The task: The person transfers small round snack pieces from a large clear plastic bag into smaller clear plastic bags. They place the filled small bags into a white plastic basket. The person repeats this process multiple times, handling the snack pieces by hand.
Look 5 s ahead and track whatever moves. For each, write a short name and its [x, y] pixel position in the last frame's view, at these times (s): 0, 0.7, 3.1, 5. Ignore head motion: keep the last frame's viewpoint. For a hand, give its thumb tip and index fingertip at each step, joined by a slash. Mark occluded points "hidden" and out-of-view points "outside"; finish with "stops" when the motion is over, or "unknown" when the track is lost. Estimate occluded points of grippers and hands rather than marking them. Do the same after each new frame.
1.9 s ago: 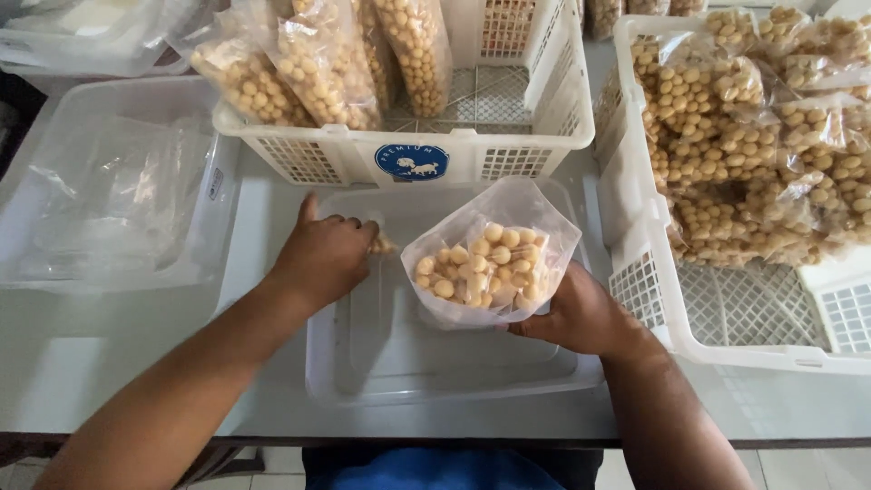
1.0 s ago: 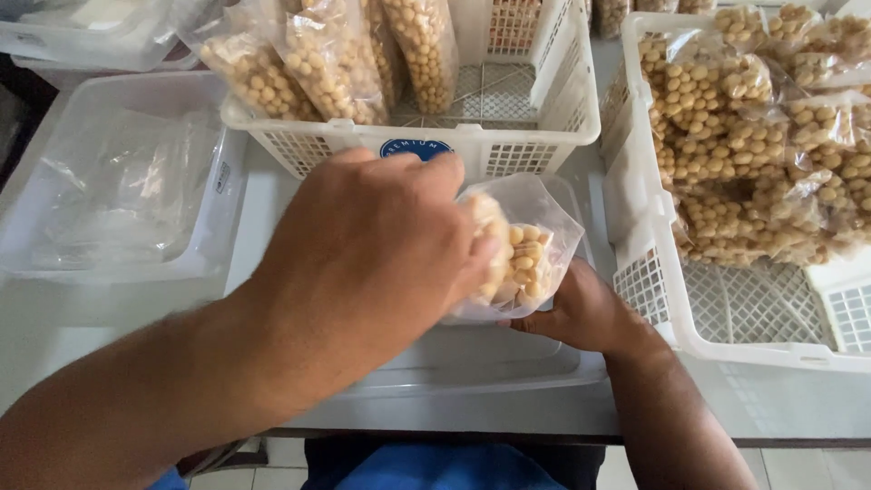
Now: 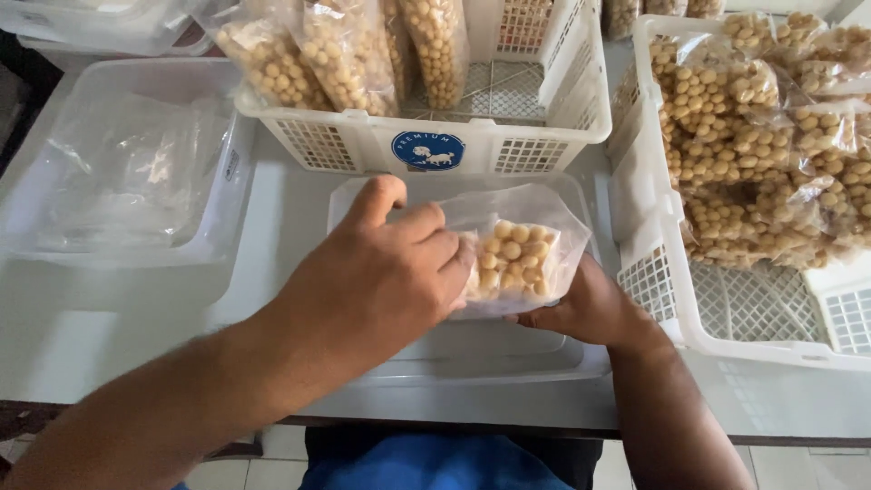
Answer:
large clear bag of snack packets: [510, 256] [482, 274] hidden [409, 55]
clear plastic tray: [476, 333] [476, 333] [456, 278] [460, 278]
left hand: [435, 245]/[433, 262] [426, 266]/[433, 297] [334, 239]/[333, 200] [338, 221]/[344, 180]
right hand: [508, 323]/[503, 227] [497, 331]/[509, 300] unknown

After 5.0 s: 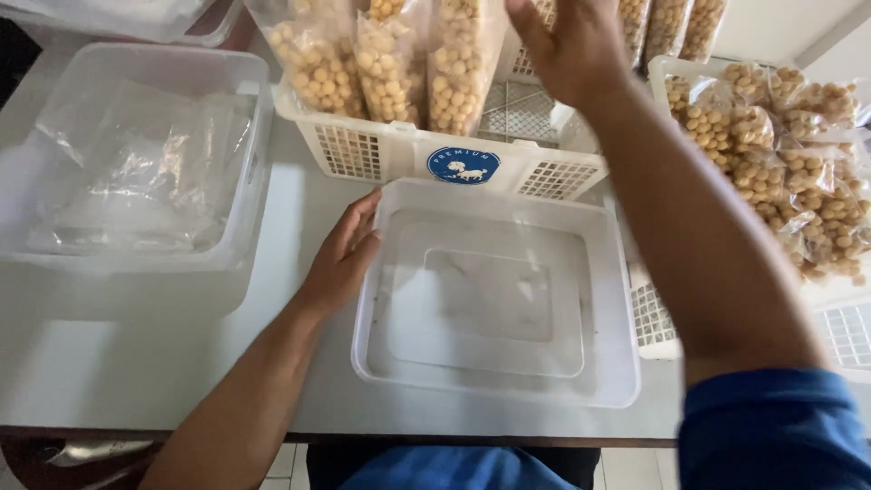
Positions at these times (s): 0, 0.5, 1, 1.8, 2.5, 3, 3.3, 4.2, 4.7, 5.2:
clear plastic tray: [493, 294] [506, 314] stops
small snack packet: hidden hidden hidden hidden [675, 205] [477, 250] [438, 250] [439, 238] [429, 238] [440, 249]
small snack packet: hidden hidden hidden [794, 226] [752, 193] [520, 210] [518, 221] [505, 225] [482, 263] [485, 259]
left hand: [378, 233]/[381, 192] [390, 246]/[389, 205] [394, 250]/[391, 210] [392, 252]/[393, 214] [459, 265]/[460, 214] [463, 245]/[448, 235] [428, 245]/[417, 251] [438, 202]/[436, 205] [426, 187]/[422, 193] [476, 218]/[470, 204]

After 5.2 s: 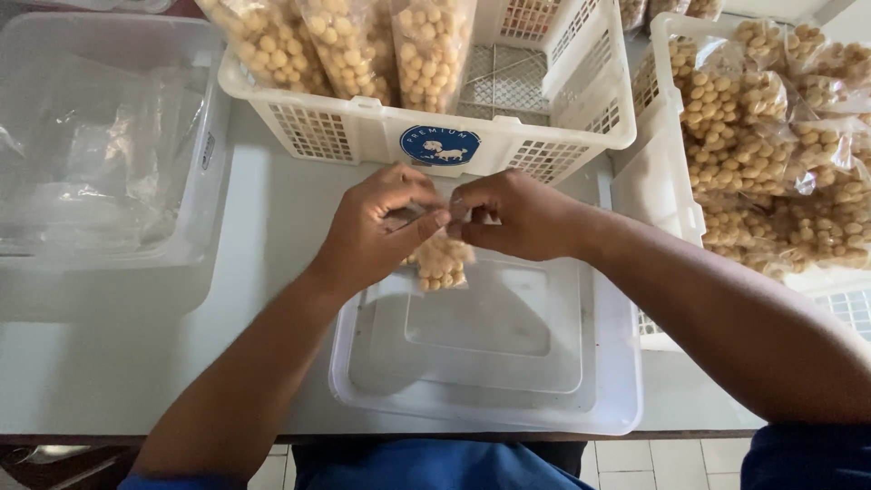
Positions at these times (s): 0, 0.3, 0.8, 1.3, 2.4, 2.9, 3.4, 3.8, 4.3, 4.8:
small snack packet: [406, 245] [403, 227] stops
small snack packet: [433, 261] [441, 251] [443, 249] [447, 232] stops
small snack packet: [459, 253] [491, 259] [495, 240] stops
small snack packet: hidden hidden hidden hidden hidden hidden [555, 292] [486, 370] stops
small snack packet: hidden hidden hidden hidden hidden [629, 247] [532, 255] [501, 311] [537, 260] [533, 245]
small snack packet: hidden hidden hidden hidden hidden hidden [469, 283] [445, 320] [417, 291] [427, 275]
small snack packet: hidden hidden hidden hidden hidden hidden [459, 253] [437, 293] [396, 265] [400, 255]
left hand: [446, 210]/[441, 193] [441, 288]/[445, 277] [433, 302]/[436, 296] [455, 297]/[482, 261] [462, 283]/[482, 255] [569, 295]/[561, 164] [483, 269]/[489, 235] [451, 310]/[469, 289] [415, 280]/[428, 254] [423, 269]/[429, 244]
right hand: [456, 237]/[445, 223] [518, 233]/[495, 243] [665, 124]/[659, 116] [843, 258]/outside unknown

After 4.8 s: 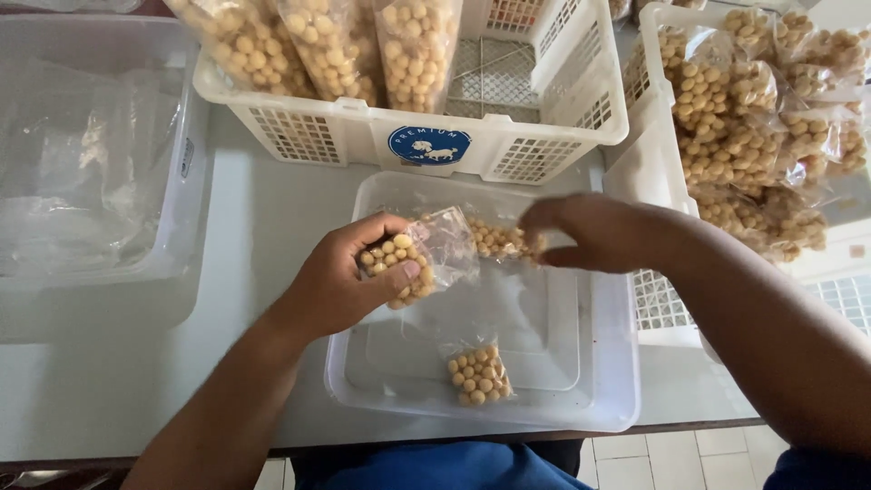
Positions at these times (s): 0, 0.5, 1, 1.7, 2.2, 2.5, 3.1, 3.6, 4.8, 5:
small snack packet: [479, 373] [479, 373] [479, 373] [479, 373] [479, 373] [469, 372] [445, 292] [436, 293] stops
small snack packet: [419, 276] [450, 255] [575, 277] [566, 260] stops
small snack packet: [391, 259] [414, 269] [369, 232] [399, 265] [404, 279] [394, 280] hidden hidden hidden hidden
small snack packet: hidden hidden hidden hidden hidden hidden hidden hidden [787, 232] [748, 218]
left hand: [415, 272]/[420, 246] [435, 279]/[424, 249] [358, 207]/[351, 220] [383, 244]/[386, 193] [401, 288]/[399, 280] [384, 274]/[389, 273] [425, 324]/[440, 309] [425, 316]/[437, 290] [428, 314]/[440, 288] [422, 302]/[440, 279]
right hand: [539, 255]/[520, 241] [505, 238]/[498, 237] [600, 248]/[599, 258] [511, 341]/[494, 317] [473, 321]/[467, 304] [470, 328]/[458, 321] [612, 189]/[608, 171] [786, 265]/[795, 220] [812, 222]/[823, 212] [775, 217]/[785, 187]

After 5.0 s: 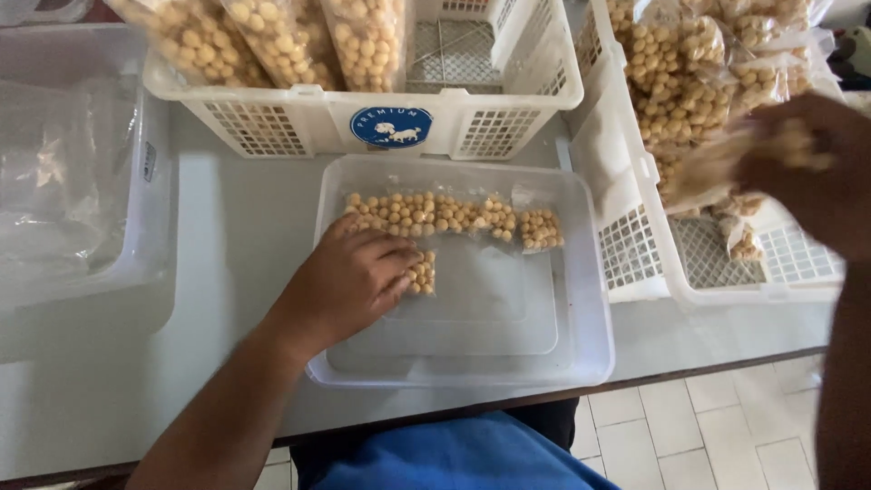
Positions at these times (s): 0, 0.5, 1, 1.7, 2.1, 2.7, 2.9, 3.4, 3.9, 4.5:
small snack packet: [708, 170] [456, 270] stops
small snack packet: [792, 144] [489, 237] [497, 277] [506, 271] [493, 271] stops
small snack packet: [742, 241] [742, 241] [742, 241] [736, 238] [738, 274] [734, 252] [725, 201] [599, 220] [560, 272] [549, 276]
left hand: [403, 282]/[419, 259] [396, 270]/[409, 252] [397, 267]/[410, 252] [474, 334]/[515, 318] [476, 300]/[477, 292] [471, 308]/[493, 285] [504, 298]/[515, 275] [596, 224]/[604, 177] [541, 271]/[573, 252] [518, 257]/[546, 263]
right hand: [732, 166]/[738, 136] [483, 255]/[464, 224] [514, 313]/[497, 250] [718, 266]/[703, 213] [715, 278]/[714, 268] [721, 237]/[716, 231] [765, 186]/[747, 174] [677, 216]/[649, 190] [747, 170]/[745, 156] [715, 222]/[720, 138]

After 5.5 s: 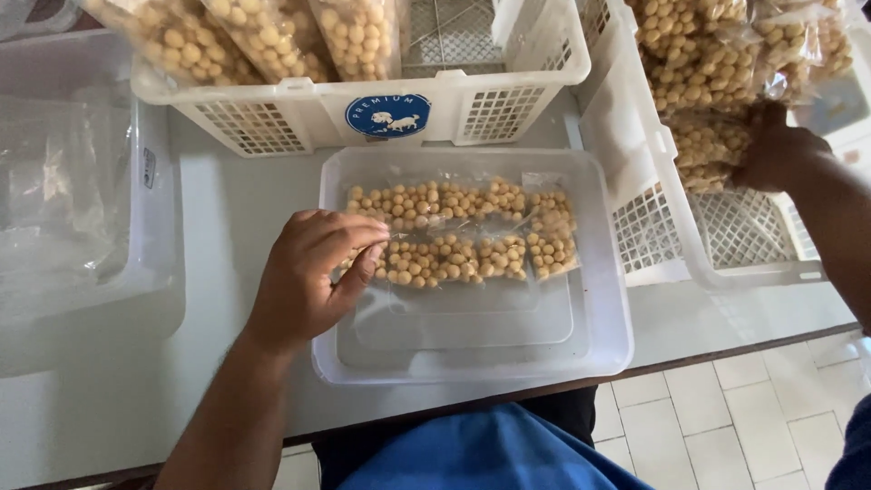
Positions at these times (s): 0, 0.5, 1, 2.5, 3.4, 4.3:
bunch of small snack packets: [755, 143] [796, 140] hidden [478, 286] [510, 304] [536, 313]
small snack packet: hidden hidden hidden [374, 298] [405, 276] [440, 321]
left hand: [375, 250]/[387, 240] [369, 249]/[380, 240] [383, 256]/[396, 237] [371, 299]/[369, 261] [402, 278]/[382, 262] [437, 340]/[454, 288]
right hand: [726, 189]/[756, 108] [785, 144]/[785, 148] unknown

